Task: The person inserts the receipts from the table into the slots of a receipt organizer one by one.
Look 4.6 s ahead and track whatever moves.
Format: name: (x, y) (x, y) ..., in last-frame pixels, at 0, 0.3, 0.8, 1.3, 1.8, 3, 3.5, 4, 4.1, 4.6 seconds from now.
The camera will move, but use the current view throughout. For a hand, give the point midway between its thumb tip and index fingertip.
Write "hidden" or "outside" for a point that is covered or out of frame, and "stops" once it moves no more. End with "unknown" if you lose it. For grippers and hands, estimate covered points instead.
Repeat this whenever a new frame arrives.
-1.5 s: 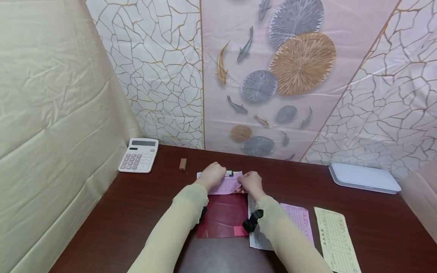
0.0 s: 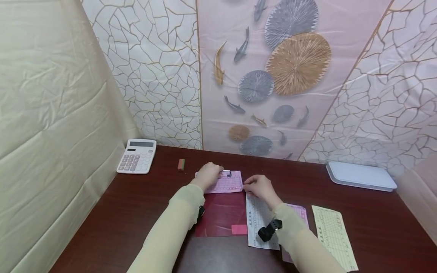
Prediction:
white receipt: (260, 218) (260, 218) (260, 218) (263, 222) (264, 221) (260, 219) (259, 218) (251, 204) (249, 199) (243, 191)
right hand: (248, 185) (252, 187) (259, 191) (263, 194) (265, 194) (268, 195) (271, 195) (274, 193) (274, 193) (268, 190)

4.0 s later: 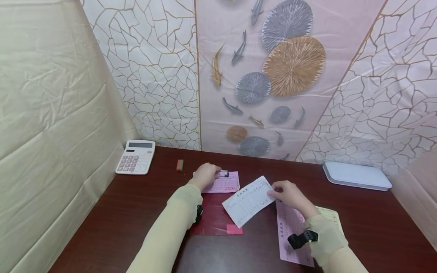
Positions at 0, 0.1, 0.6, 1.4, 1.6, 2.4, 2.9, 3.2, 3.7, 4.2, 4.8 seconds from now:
white receipt: (249, 201) (247, 196) (241, 189) (231, 190) (228, 190) (223, 187) stops
right hand: (272, 193) (271, 193) (266, 190) (254, 189) (250, 189) (242, 187) stops

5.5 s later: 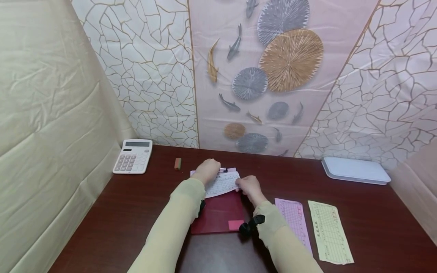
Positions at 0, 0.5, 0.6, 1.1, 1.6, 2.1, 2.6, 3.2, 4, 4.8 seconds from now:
right hand: (241, 184) (241, 180) (241, 179) (238, 182) (241, 184) (240, 181) (238, 181) (239, 186) (251, 186) (280, 195)

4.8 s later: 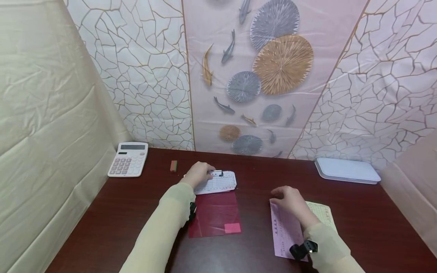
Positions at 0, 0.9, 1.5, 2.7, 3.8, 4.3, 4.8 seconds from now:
pink receipt: (287, 230) (284, 229) (282, 228) (263, 199) (223, 193) (217, 190) (216, 190)
right hand: (274, 196) (282, 205) (287, 202) (286, 190) (247, 185) (238, 184) (235, 185)

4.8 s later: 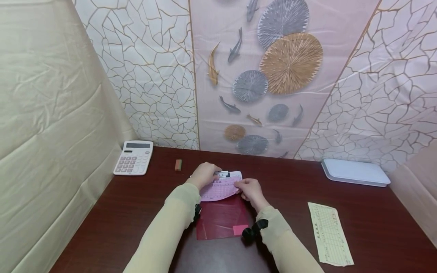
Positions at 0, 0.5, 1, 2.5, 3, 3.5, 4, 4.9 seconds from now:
right hand: (239, 185) (239, 185) (239, 183) (255, 182) (268, 184) (289, 194) (310, 202) (329, 210)

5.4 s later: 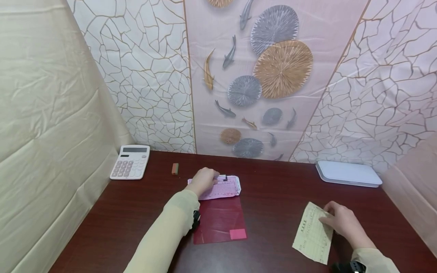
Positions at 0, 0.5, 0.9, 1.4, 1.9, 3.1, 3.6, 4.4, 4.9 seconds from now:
yellow receipt: (314, 233) (303, 223) (293, 214) (286, 200) (268, 197) (227, 193) (220, 192) stops
right hand: (325, 213) (325, 213) (318, 212) (310, 203) (292, 199) (250, 194) (238, 191) (243, 191) (244, 191)

